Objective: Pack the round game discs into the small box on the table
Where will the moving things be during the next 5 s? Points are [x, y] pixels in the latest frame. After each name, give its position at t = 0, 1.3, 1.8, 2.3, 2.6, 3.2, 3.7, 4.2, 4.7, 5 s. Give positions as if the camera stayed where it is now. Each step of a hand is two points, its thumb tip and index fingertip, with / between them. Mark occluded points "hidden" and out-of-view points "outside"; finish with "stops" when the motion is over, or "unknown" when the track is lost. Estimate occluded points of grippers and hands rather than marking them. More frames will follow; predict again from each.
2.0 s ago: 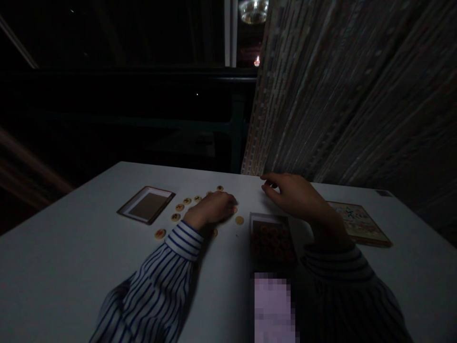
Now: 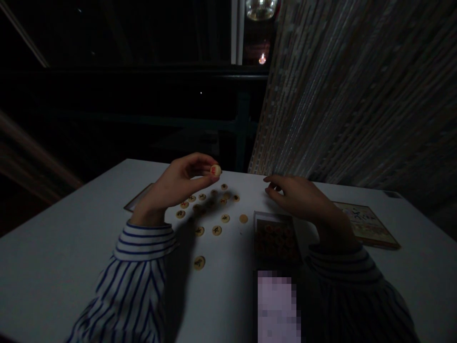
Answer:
round wooden disc with red character: [216, 171] [254, 182] [262, 187] [272, 196] [277, 199] [274, 200] [267, 212] [259, 220] stops
left hand: [223, 177]/[219, 167] [260, 184]/[257, 177] [269, 186]/[267, 184] [277, 191]/[278, 187] [277, 195]/[273, 192] [228, 171]/[227, 166] [233, 190]/[233, 183] [236, 199]/[234, 190] stops
right hand: [269, 189]/[264, 181] [272, 187]/[266, 178] [283, 188]/[272, 180] [278, 198]/[270, 187] [281, 205]/[272, 194] [277, 205]/[270, 195] [267, 214]/[267, 213] [261, 221]/[261, 222] stops

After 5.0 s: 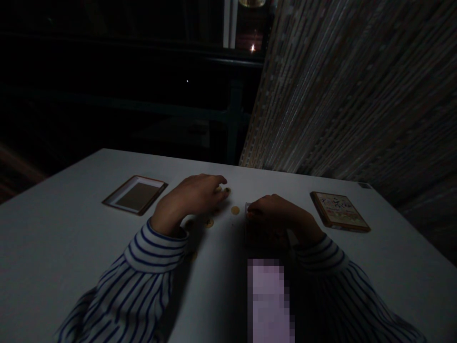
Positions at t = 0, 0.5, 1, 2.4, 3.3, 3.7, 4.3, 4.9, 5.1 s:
left hand: [229, 192]/[226, 182] [230, 194]/[227, 183] [231, 193]/[227, 182] [222, 182]/[221, 171] [207, 156]/[206, 157] [204, 161]/[202, 160] [197, 205]/[199, 199] stops
right hand: [254, 214]/[253, 215] [254, 216]/[254, 217] [253, 216]/[255, 217] [269, 192]/[267, 194] [245, 171]/[242, 170] [253, 168]/[247, 168] [248, 171]/[243, 169] [244, 175]/[240, 170] [245, 175]/[239, 171]

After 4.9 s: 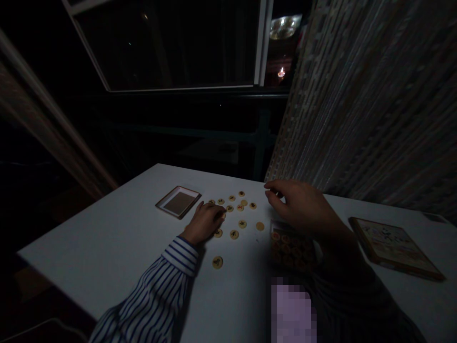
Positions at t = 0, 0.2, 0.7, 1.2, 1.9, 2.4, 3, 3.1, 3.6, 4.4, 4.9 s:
round wooden disc with red character: [222, 215] [223, 213] [224, 205] [234, 212] [245, 223] [268, 222] [275, 228] stops
left hand: [224, 216]/[228, 212] [225, 215]/[227, 210] [229, 208]/[229, 200] [242, 216]/[238, 208] [249, 221]/[247, 218] [265, 213]/[266, 213] [275, 229]/[274, 215] [275, 229]/[275, 215] [273, 227]/[269, 217] [268, 224]/[270, 219] [273, 228]/[272, 218]
right hand: [269, 192]/[265, 188] [269, 193]/[265, 188] [269, 193]/[264, 188] [269, 194]/[265, 190] [282, 216]/[276, 211] [295, 212]/[285, 205] [283, 221]/[272, 218] [282, 223]/[272, 220] [282, 223]/[274, 223] [278, 227]/[275, 223] [279, 223]/[281, 226]

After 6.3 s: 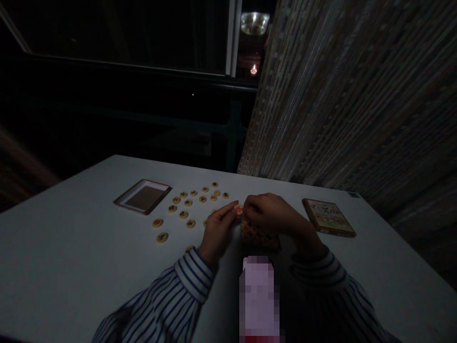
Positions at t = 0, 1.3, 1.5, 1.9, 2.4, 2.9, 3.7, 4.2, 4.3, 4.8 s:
round wooden disc with red character: [239, 210] [248, 208] [249, 210] [247, 212] stops
left hand: [238, 209]/[239, 202] [238, 213]/[237, 210] [238, 216]/[238, 211] [238, 220]/[241, 214] [237, 222]/[242, 217] [238, 222]/[243, 218] [239, 222]/[243, 220] [238, 223]/[243, 218] [238, 223]/[243, 219] [240, 227]/[244, 219]
right hand: [248, 210]/[249, 213] [251, 210]/[250, 206] [250, 213]/[251, 209] [250, 213]/[251, 212] [248, 211]/[251, 213] [249, 212]/[249, 213] [250, 212]/[250, 214] [252, 209]/[253, 211] [254, 206]/[255, 208] [266, 210]/[263, 210]

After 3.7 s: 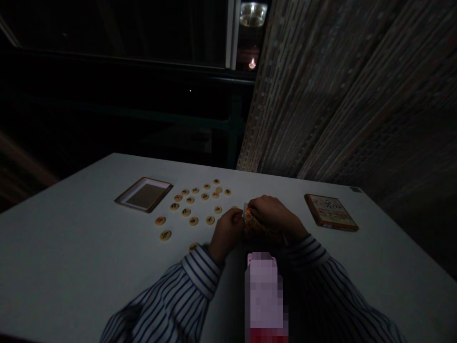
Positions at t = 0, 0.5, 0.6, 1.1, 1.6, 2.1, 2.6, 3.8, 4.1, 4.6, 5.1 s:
left hand: [242, 219]/[246, 216] [241, 219]/[246, 215] [241, 219]/[246, 216] [243, 224]/[247, 215] [243, 224]/[248, 216] [243, 224]/[248, 216] [243, 222]/[247, 215] [223, 196]/[223, 190] [218, 194]/[216, 190] [218, 196]/[214, 197] [222, 188]/[221, 182]
right hand: [252, 209]/[253, 211] [255, 206]/[255, 208] [256, 203]/[257, 205] [268, 206]/[265, 206] [270, 207]/[266, 206] [270, 206]/[266, 205] [263, 198]/[264, 201] [257, 193]/[254, 192] [253, 196]/[251, 197] [252, 197]/[250, 196] [254, 195]/[251, 192]

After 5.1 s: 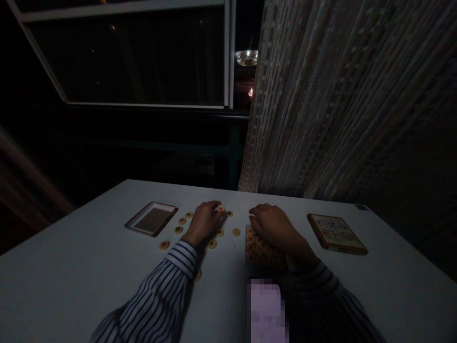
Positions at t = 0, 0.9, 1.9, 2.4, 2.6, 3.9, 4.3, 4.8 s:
round wooden disc with red character: [220, 209] [249, 205] [259, 207] [259, 208] [260, 208] [261, 229] stops
left hand: [223, 211]/[222, 205] [255, 205]/[249, 203] [257, 203]/[257, 204] [257, 206]/[258, 205] [258, 207]/[260, 206] [248, 222]/[249, 227] [247, 227]/[249, 230] [246, 227]/[248, 229]
right hand: [253, 217]/[250, 214] [266, 207]/[263, 203] [265, 206]/[259, 204] [263, 211]/[257, 205] [263, 213]/[257, 205] [264, 232]/[263, 230] stops

